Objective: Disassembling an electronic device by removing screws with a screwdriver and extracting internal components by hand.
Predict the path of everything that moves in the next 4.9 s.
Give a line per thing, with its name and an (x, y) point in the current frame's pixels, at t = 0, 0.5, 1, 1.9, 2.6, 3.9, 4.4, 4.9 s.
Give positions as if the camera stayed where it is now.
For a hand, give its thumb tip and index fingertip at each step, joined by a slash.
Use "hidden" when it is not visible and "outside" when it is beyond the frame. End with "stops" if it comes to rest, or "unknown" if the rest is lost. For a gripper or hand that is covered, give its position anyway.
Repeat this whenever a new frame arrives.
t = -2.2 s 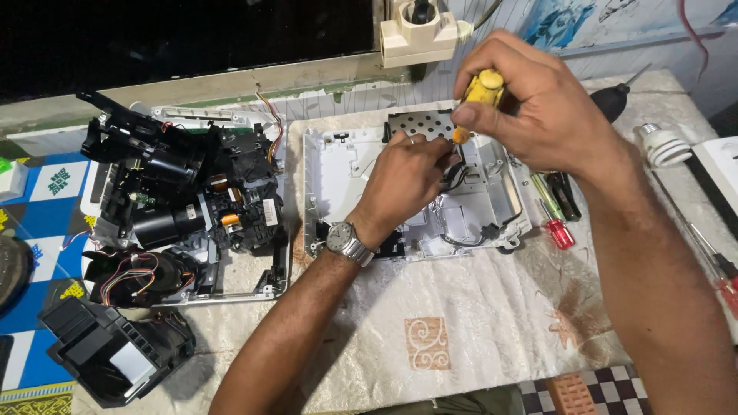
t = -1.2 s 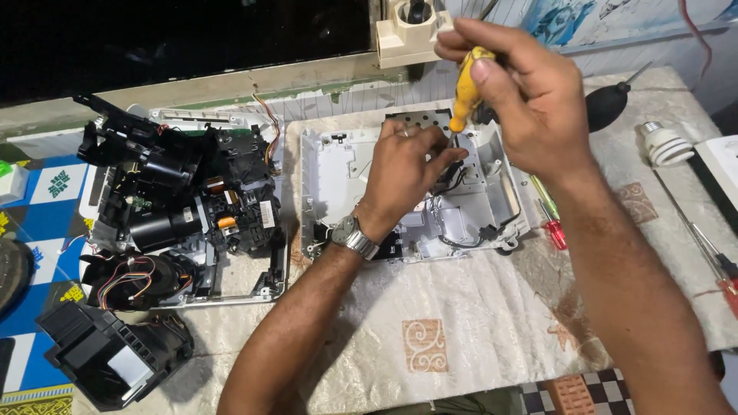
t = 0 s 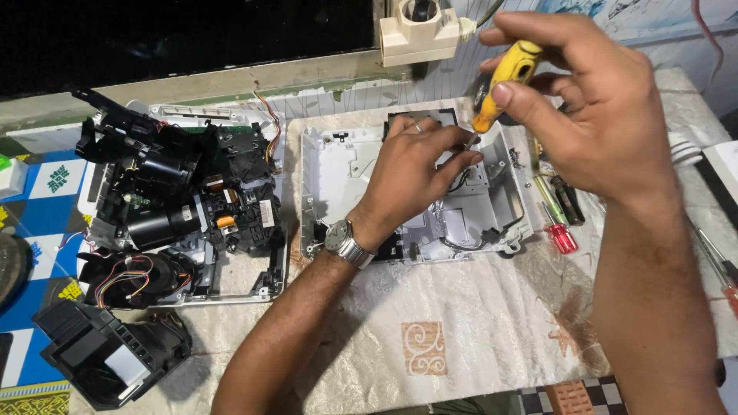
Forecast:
yellow-handled screwdriver: (492, 105) (477, 110) (479, 109) (480, 113) (472, 115) (481, 109) (530, 110) (566, 100)
left hand: (479, 157)/(471, 143) (461, 157)/(458, 148) (461, 156)/(461, 145) (467, 160)/(457, 151) (477, 156)/(450, 153) (471, 154)/(468, 143) (490, 169)/(491, 130) (462, 182)/(454, 169)
right hand: (497, 85)/(502, 21) (474, 96)/(468, 54) (477, 91)/(472, 45) (478, 92)/(461, 58) (473, 85)/(456, 50) (475, 90)/(468, 38) (536, 77)/(538, 16) (591, 53)/outside

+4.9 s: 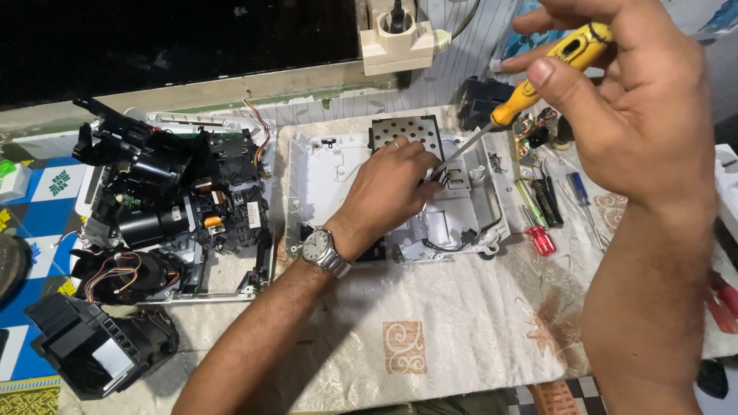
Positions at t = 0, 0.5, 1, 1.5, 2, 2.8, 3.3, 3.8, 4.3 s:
yellow-handled screwdriver: (515, 104) (498, 104) (443, 120) (438, 128) (443, 118) (441, 119) (428, 117) (442, 116) (510, 100)
left hand: (441, 186)/(433, 173) (420, 171)/(421, 164) (388, 166)/(413, 155) (425, 168)/(414, 157) (427, 161)/(416, 170) (422, 162)/(420, 172) (434, 164)/(427, 161) (440, 165)/(422, 165) (426, 192)/(420, 195)
right hand: (534, 61)/(549, 10) (512, 67)/(512, 24) (446, 102)/(438, 66) (439, 113)/(428, 79) (448, 96)/(441, 62) (437, 107)/(437, 62) (431, 114)/(423, 72) (456, 103)/(446, 48) (535, 68)/(532, 13)

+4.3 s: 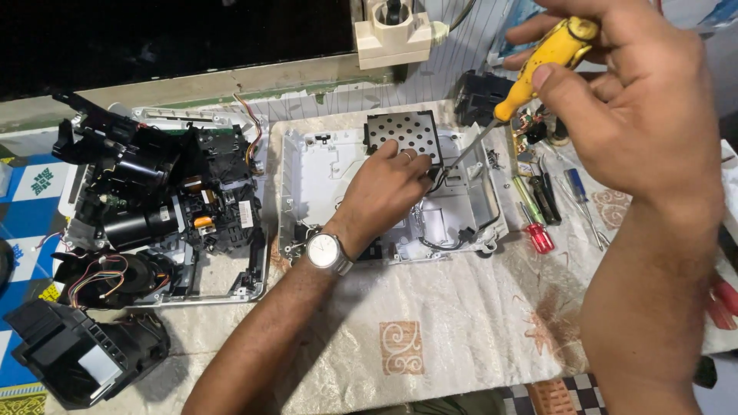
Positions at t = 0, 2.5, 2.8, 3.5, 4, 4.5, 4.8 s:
yellow-handled screwdriver: (517, 97) (538, 208) (519, 241) (521, 309) stops
black and white wires: hidden (358, 204) (358, 204) (381, 206) stops
left hand: (423, 189)/(417, 192) outside unknown
right hand: (541, 62)/(539, 3) (516, 161)/(529, 149) (510, 177)/(514, 166) (382, 172)/(430, 115) (389, 159)/(426, 119) stops

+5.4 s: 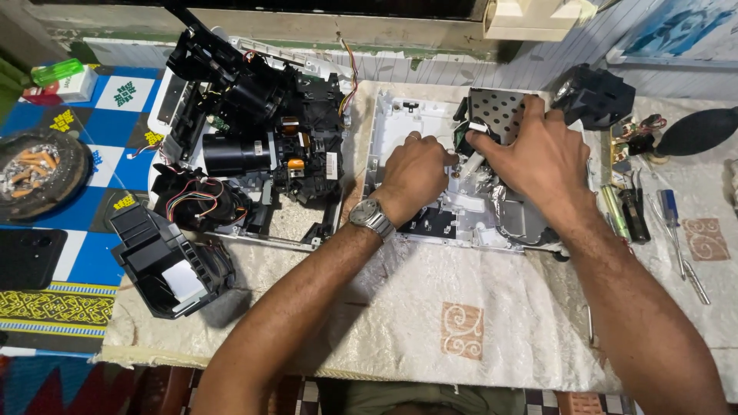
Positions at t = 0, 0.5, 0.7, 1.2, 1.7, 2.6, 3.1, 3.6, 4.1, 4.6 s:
black and white wires: (447, 184) (448, 186) (449, 186) (427, 185) (430, 186) hidden hidden (453, 187) stops
left hand: (437, 174)/(449, 168) (447, 171)/(458, 163) (447, 169)/(461, 162) (438, 136)/(450, 132) (443, 137)/(451, 132) (443, 172)/(446, 169) (443, 165)/(447, 156) (429, 175)/(458, 165) (452, 163)/(462, 157) (443, 174)/(454, 164)

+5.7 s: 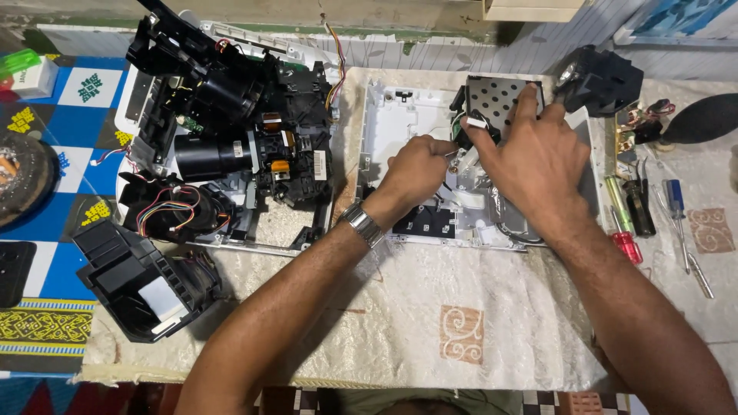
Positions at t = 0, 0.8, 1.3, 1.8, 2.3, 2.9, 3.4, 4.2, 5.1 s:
black and white wires: (445, 175) (431, 176) (435, 177) (452, 183) (454, 170) (446, 163) (451, 173) (462, 168) (458, 178)
left hand: (438, 163)/(459, 145) (440, 128)/(450, 129) (438, 120)/(454, 119) (439, 160)/(440, 161) (443, 160)/(455, 154) (452, 145)/(460, 144) (456, 153)/(447, 144) (455, 193)/(457, 204) (443, 124)/(458, 123)
right hand: (466, 123)/(533, 84) (465, 129)/(525, 101) (470, 127)/(526, 104) (466, 127)/(528, 104) (468, 123)/(528, 101) (470, 123)/(529, 100) (468, 131)/(529, 84) (467, 129)/(527, 97) (476, 128)/(537, 86)

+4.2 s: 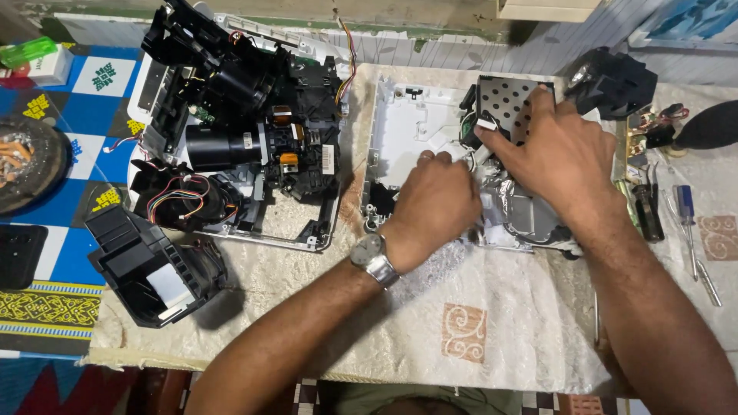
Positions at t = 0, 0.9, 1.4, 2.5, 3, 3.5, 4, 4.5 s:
black and white wires: (470, 167) (467, 177) (467, 177) (468, 171) (453, 183) stops
left hand: (463, 191)/(465, 202) (453, 123)/(469, 122) (460, 113)/(461, 122) (458, 180)/(466, 148) (436, 144)/(436, 145) (450, 118)/(462, 113) (456, 120)/(462, 110) (446, 154)/(457, 155)
right hand: (478, 128)/(539, 97) (487, 127)/(550, 86) (486, 129)/(536, 110) (476, 127)/(541, 103) (471, 128)/(532, 113) (479, 127)/(544, 99) stops

